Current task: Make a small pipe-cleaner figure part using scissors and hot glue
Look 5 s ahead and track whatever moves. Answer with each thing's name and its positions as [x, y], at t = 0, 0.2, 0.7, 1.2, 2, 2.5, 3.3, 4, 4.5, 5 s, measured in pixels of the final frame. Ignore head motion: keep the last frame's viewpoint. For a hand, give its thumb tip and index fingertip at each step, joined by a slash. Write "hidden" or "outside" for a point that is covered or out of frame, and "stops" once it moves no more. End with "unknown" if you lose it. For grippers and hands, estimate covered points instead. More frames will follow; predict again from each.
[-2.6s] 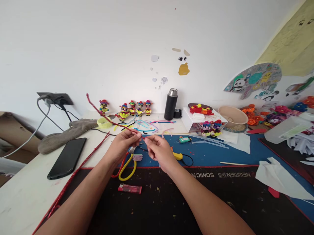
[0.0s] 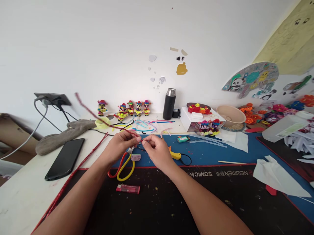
red pipe cleaner: [104, 123] [98, 132] [106, 127] [122, 120] [108, 123] [101, 134] [119, 120] [106, 135] [112, 131] [116, 125]

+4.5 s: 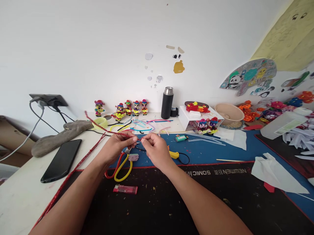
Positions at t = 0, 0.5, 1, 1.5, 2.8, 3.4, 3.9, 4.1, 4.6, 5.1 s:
red pipe cleaner: [108, 131] [112, 126] [119, 120] [109, 123] [112, 128] [109, 129] [113, 131] [112, 130] [117, 129] [105, 132]
left hand: [140, 138]/[136, 143] [141, 140]/[137, 142] [141, 140]/[138, 143] [139, 136]/[136, 139] [111, 123]/[110, 124] [100, 118]/[97, 119] [89, 121]/[88, 121] [110, 127]/[109, 123] [135, 141]/[135, 139] [138, 142]/[134, 142]

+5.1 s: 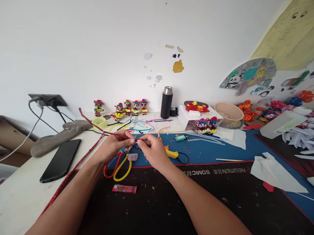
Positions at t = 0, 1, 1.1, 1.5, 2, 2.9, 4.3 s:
red pipe cleaner: [104, 131] [108, 128] [107, 126] [110, 124] [106, 129] [117, 124] [132, 125]
right hand: [138, 140]/[139, 143] [138, 143]/[139, 147] [137, 146]/[138, 150] [137, 145]/[138, 148] [139, 140]/[139, 142] [136, 148]/[138, 151] [138, 147]/[140, 149]

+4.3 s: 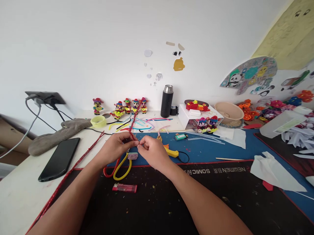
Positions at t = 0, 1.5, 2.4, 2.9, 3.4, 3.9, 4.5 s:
red pipe cleaner: [132, 124] [118, 126] [110, 130] [112, 126] [121, 120] [106, 133] [106, 129]
left hand: [141, 142]/[137, 145] [135, 136]/[131, 140] [139, 140]/[135, 142] [137, 140]/[134, 142] [139, 140]/[134, 143] [140, 142]/[135, 144] [138, 143]/[135, 144]
right hand: [138, 146]/[141, 148] [139, 139]/[141, 142] [140, 137]/[141, 141] [139, 142]/[141, 145] [138, 143]/[139, 146] [139, 139]/[140, 141] [139, 144]/[140, 146]

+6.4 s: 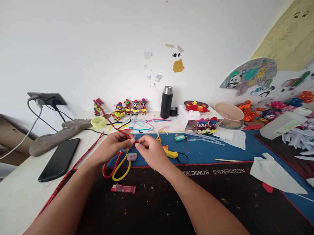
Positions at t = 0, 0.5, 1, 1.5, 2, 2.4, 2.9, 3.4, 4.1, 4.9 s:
red pipe cleaner: [112, 125] [108, 127] [109, 129] [118, 126] [110, 128] [106, 125] [103, 133] [106, 132] [106, 131] [107, 129]
left hand: [138, 140]/[134, 143] [138, 141]/[136, 141] [138, 140]/[135, 144] [138, 143]/[134, 146] [137, 146]/[135, 148] [139, 139]/[136, 142] [138, 141]/[136, 143] [135, 142]/[133, 145] [135, 142]/[132, 145] [135, 145]/[132, 146]

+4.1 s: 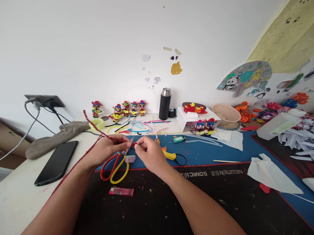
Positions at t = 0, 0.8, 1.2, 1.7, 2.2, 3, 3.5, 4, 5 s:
red pipe cleaner: [104, 134] [105, 132] [107, 130] [101, 136] [103, 131] [105, 133] [105, 133] [118, 130] [108, 136]

